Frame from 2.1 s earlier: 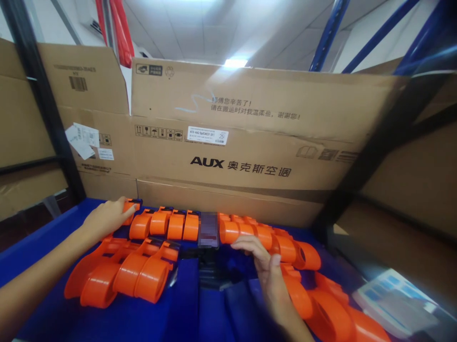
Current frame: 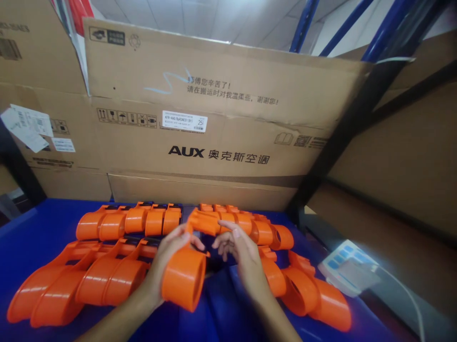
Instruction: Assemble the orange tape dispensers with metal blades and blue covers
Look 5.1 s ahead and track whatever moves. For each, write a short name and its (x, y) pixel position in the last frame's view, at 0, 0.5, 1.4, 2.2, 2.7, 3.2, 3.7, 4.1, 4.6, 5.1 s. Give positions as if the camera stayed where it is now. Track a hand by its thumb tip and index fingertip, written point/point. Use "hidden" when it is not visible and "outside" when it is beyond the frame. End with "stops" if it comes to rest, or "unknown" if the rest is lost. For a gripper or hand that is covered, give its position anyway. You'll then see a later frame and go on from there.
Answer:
orange tape dispenser: (186, 267) (144, 238) (148, 244) stops
left hand: (192, 231)/(200, 240) (139, 206)/(154, 216) (144, 207)/(155, 214) (147, 206)/(156, 211) (145, 206)/(153, 211) (146, 206)/(153, 205) (147, 206)/(155, 211) stops
right hand: (232, 228)/(219, 224) (154, 333)/(155, 257) (142, 330)/(136, 311) (159, 326)/(158, 304) outside/(133, 279) (126, 341)/(139, 274) (150, 300)/(147, 270) (142, 315)/(139, 288) outside/(131, 304) (163, 268)/(164, 266)

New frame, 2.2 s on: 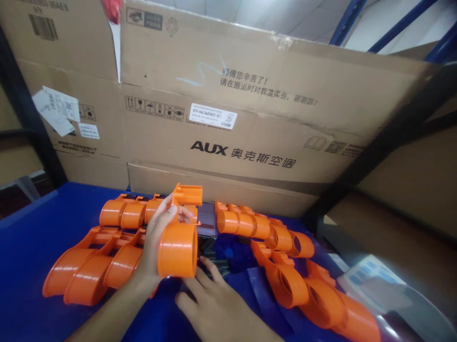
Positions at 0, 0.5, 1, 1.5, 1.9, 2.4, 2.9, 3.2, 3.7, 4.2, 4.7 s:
orange tape dispenser: (179, 242) (177, 242) (176, 241) (177, 241) (176, 241) (176, 241) (177, 243) (194, 257) (211, 273) (210, 278) (202, 280)
small metal blade: hidden hidden hidden hidden hidden hidden hidden (233, 222) (234, 228) (238, 226) (243, 224)
left hand: (178, 202)/(184, 207) (177, 202)/(183, 208) (177, 202)/(181, 200) (177, 202)/(183, 207) (177, 202)/(183, 208) (176, 202)/(183, 206) (178, 201)/(184, 206) (195, 217)/(198, 220) (211, 235)/(203, 220) (212, 234)/(214, 227) (206, 229)/(207, 228)
right hand: (181, 321)/(179, 298) outside/(157, 271) (156, 334)/(161, 267) (178, 296)/(171, 264) (168, 309)/(163, 281) (157, 340)/(155, 296) (187, 265)/(187, 263) (235, 217)/(238, 207) (235, 230)/(237, 224) (230, 232)/(225, 222) (245, 226)/(242, 219)

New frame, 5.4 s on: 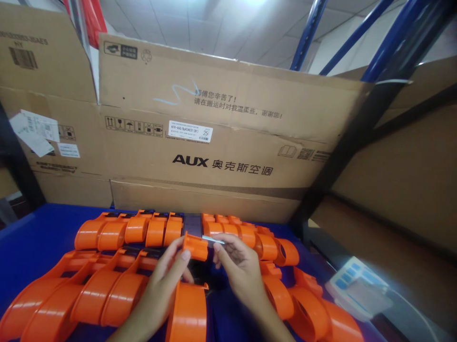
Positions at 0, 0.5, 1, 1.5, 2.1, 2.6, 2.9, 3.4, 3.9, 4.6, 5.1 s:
orange tape dispenser: (189, 302) (188, 298) (189, 304) (167, 303) (180, 303) (195, 306) (199, 305) (194, 308) (187, 311) (191, 309) (192, 309)
small metal blade: (214, 239) (205, 231) (196, 233) (181, 228) (189, 232) (195, 241) (198, 242) (200, 242) (194, 242) stops
black plastic insert: hidden hidden hidden hidden hidden (214, 247) (204, 249) (200, 250) (194, 249) stops
left hand: (187, 248)/(186, 240) (181, 243)/(178, 236) (188, 249)/(185, 239) (171, 242)/(175, 236) (180, 244)/(177, 235) (196, 258)/(194, 244) (198, 260)/(194, 243) (197, 260)/(195, 246) (199, 261)/(194, 248) (200, 260)/(195, 246) (199, 261)/(192, 244)
right hand: (215, 244)/(213, 236) (220, 241)/(215, 237) (213, 249)/(206, 239) (190, 270)/(190, 253) (203, 255)/(200, 248) (215, 253)/(212, 242) (213, 257)/(207, 244) (222, 251)/(212, 240) (226, 275)/(214, 270) (222, 253)/(217, 239) (224, 253)/(219, 241)

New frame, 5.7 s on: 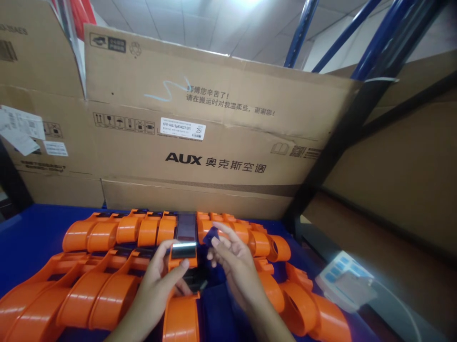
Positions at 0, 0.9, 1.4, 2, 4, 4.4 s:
orange tape dispenser: (181, 308) (180, 306) (181, 308) (186, 318) (187, 317) (186, 308)
small blue side cap: (211, 237) (196, 255) (198, 260) (201, 275) (185, 266) (177, 256)
left hand: (190, 257)/(183, 245) (186, 255)/(182, 246) (189, 256)/(184, 244) (204, 287)/(202, 248) (186, 262)/(197, 251) (179, 253)/(191, 245)
right hand: (212, 238)/(214, 230) (200, 260)/(200, 266) (198, 267)/(204, 276) (204, 262)/(199, 246) (214, 240)/(219, 253) (206, 253)/(199, 256)

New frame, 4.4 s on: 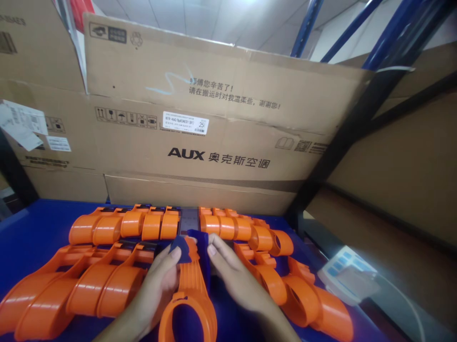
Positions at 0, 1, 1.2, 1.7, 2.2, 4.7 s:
orange tape dispenser: (190, 298) (206, 268) (206, 267) (197, 257) (189, 253) hidden
small blue side cap: (181, 249) (184, 258) (183, 259) hidden hidden hidden
glossy blue cover: (201, 249) (214, 245) (213, 245) (213, 258) (204, 263) hidden
left hand: (183, 246)/(194, 238) (190, 255)/(184, 233) (189, 255)/(181, 229) (180, 269)/(173, 228) (183, 258)/(169, 234) unknown
right hand: (210, 247)/(202, 249) (214, 251)/(210, 234) (214, 250)/(210, 232) (206, 275)/(212, 231) (200, 277)/(210, 241) (226, 236)/(202, 241)

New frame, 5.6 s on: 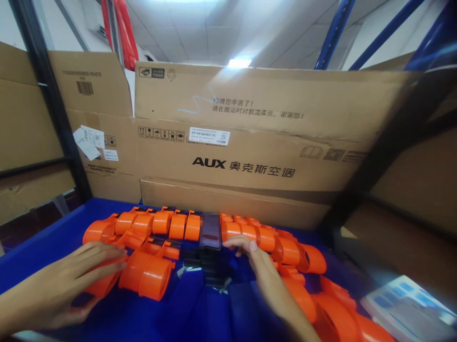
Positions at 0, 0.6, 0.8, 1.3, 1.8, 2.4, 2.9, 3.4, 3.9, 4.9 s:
orange tape dispenser: (104, 276) (155, 268) (207, 278) (217, 278) (200, 272) (201, 277) (201, 277) (202, 280) (201, 280) (202, 287)
left hand: (90, 286)/(124, 266) (142, 282)/(162, 280) (192, 303)/(222, 307) (221, 243)/(220, 229) (204, 239)/(192, 222) (204, 243)/(195, 225) (205, 244)/(196, 225) (206, 245)/(198, 226) (206, 245)/(197, 226) (211, 247)/(207, 236)
right hand: (250, 240)/(226, 244) (235, 246)/(223, 237) (237, 240)/(227, 231) (247, 235)/(239, 229) (222, 287)/(223, 275) (227, 286)/(225, 275) (229, 288)/(226, 276) (230, 285)/(227, 286) (229, 286)/(226, 288) (241, 238)/(239, 241)

